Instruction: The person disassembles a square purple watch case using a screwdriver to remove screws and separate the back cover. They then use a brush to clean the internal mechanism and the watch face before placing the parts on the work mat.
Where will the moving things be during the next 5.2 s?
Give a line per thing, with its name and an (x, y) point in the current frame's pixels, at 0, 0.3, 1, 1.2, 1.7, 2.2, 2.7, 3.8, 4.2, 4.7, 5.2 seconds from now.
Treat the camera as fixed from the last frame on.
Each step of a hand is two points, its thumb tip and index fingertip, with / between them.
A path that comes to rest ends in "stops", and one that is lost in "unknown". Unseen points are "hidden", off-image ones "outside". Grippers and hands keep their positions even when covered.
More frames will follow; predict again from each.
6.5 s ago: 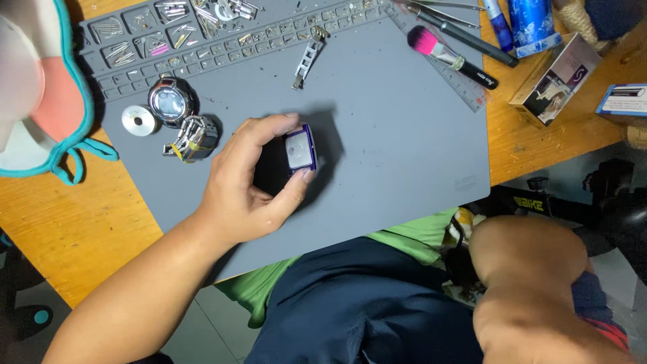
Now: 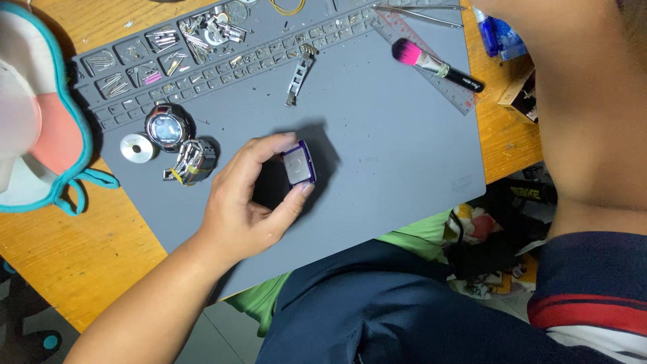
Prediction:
square purple watch case: (298, 165) (282, 165) (248, 169) (239, 164) (245, 156) (249, 160) (254, 147) (254, 151) stops
dark precision screwdriver: hidden hidden (301, 150) (282, 151) (301, 154) (301, 158) (303, 139) (311, 141) (316, 150) (306, 147) (323, 138)
small silver screwdriver bit: hidden hidden (267, 153) (266, 158) (282, 159) (285, 162) (284, 142) (291, 142) (297, 148) (286, 148) (281, 142)
left hand: (306, 186)/(289, 143) (293, 190)/(277, 136) (259, 170)/(266, 158) (261, 166)/(258, 156) (266, 167)/(267, 156) (265, 167)/(268, 154) (258, 158)/(251, 119) (254, 156)/(255, 129) (254, 160)/(262, 132) (248, 161)/(252, 129) (253, 161)/(253, 128)

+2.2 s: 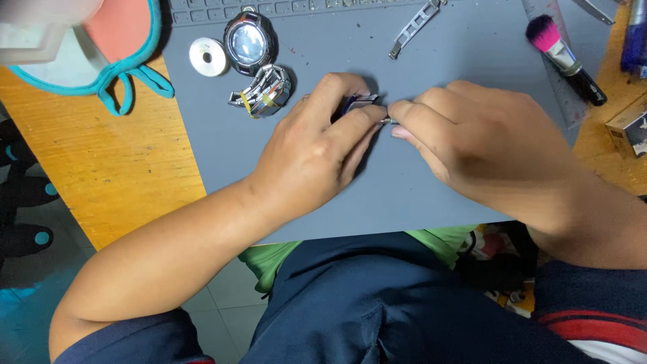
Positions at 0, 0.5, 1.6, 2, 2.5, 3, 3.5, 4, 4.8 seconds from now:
square purple watch case: (357, 106) (370, 92) (371, 96) (374, 104) (368, 104) (365, 103) (360, 96) (344, 81) (342, 82)
dark precision screwdriver: (398, 121) (421, 99) (418, 105) (417, 117) (415, 110) (443, 105) (432, 96) (428, 86) (436, 88)
small silver screwdriver bit: (387, 120) (395, 96) (393, 99) (395, 109) (390, 105) (388, 96) (385, 93) (370, 79) (373, 77)
left hand: (374, 119)/(382, 104) (371, 106)/(376, 56) (368, 102)/(382, 69) (367, 108)/(389, 76) (361, 106)/(382, 67) (363, 108)/(377, 68) (358, 101)/(370, 58) (342, 86)/(350, 33) (343, 85)/(346, 32)
right hand: (406, 123)/(407, 114) (429, 96)/(428, 86) (436, 112)/(433, 119) (428, 116)/(417, 148) (422, 121)/(419, 120) (428, 112)/(421, 94) (444, 110)/(434, 86) (439, 101)/(429, 79) (442, 102)/(431, 80)

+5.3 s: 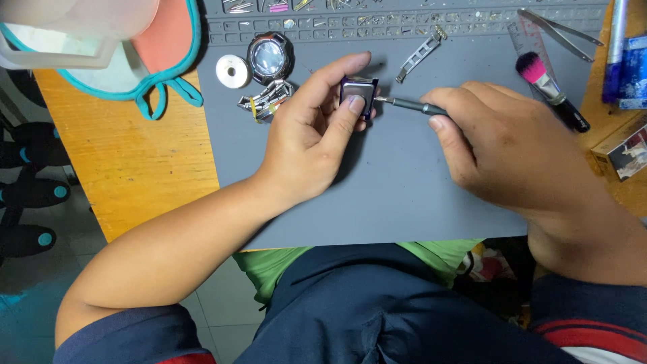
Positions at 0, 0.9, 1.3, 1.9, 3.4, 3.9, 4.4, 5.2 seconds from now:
square purple watch case: (357, 98) (359, 100) (359, 99) (356, 101) (364, 99) (362, 100) (358, 107) (345, 119)
dark precision screwdriver: (433, 110) (441, 112) (442, 113) (485, 68) (491, 47) (441, 102) (459, 93) (478, 89)
small silver screwdriver bit: (381, 99) (381, 101) (381, 103) (441, 29) hidden (419, 95) hidden hidden
left hand: (358, 100)/(364, 57) (359, 102)/(369, 63) (360, 101)/(366, 61) (360, 103)/(365, 65) (360, 101)/(368, 60) (354, 96)/(371, 76) (343, 88)/(380, 69) (330, 71)/(406, 103)
right hand: (442, 121)/(431, 107) (436, 119)/(433, 104) (432, 116)/(434, 103) (475, 76)/(473, 46) (504, 66)/(506, 48) (437, 103)/(429, 88) (441, 84)/(443, 84) (456, 69)/(454, 76)

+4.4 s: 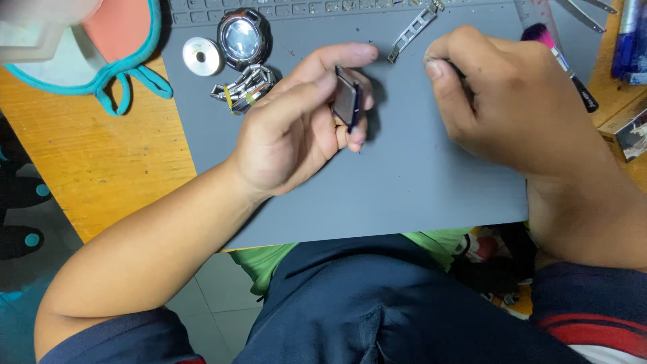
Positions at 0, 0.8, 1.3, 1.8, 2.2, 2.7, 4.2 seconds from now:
square purple watch case: (347, 99) (332, 114) (334, 115) (359, 118) (363, 119) (369, 123) (352, 120)
dark precision screwdriver: (460, 78) (482, 73) (517, 47) hidden hidden hidden outside
left hand: (329, 79)/(371, 54) (312, 59)/(400, 93) (320, 66)/(400, 90) (353, 88)/(412, 97) (367, 99)/(415, 102) (377, 112)/(418, 111) (382, 125)/(408, 96)
right hand: (440, 68)/(442, 67) (457, 51)/(455, 59) (477, 51)/(499, 9) (464, 54)/(495, 24) (491, 35)/(499, 28) (469, 50)/(488, 53) outside

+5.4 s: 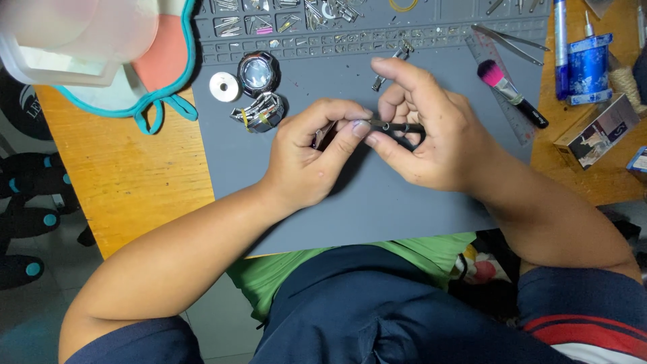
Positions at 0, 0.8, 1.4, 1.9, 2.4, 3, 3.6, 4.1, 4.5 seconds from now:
square purple watch case: (325, 136) (333, 146) (333, 137) (335, 119) (355, 113) (353, 123) (346, 116) stops
dark precision screwdriver: (404, 127) (405, 137) (405, 132) (417, 85) (461, 112) (475, 107) (460, 139) (454, 147) (450, 140)
left hand: (363, 127)/(367, 116) (367, 132)/(378, 126) (369, 137)/(374, 117) (328, 117)/(370, 82) (363, 139)/(371, 83) (353, 125)/(367, 89) (344, 115)/(360, 88) stops
right hand: (371, 136)/(380, 67) (369, 147)/(373, 88) (377, 152)/(372, 88) (413, 92)/(406, 73) (468, 85)/(457, 71) (444, 118)/(432, 96) (414, 141)/(399, 118) (403, 142)/(390, 126) (396, 139)/(390, 118)

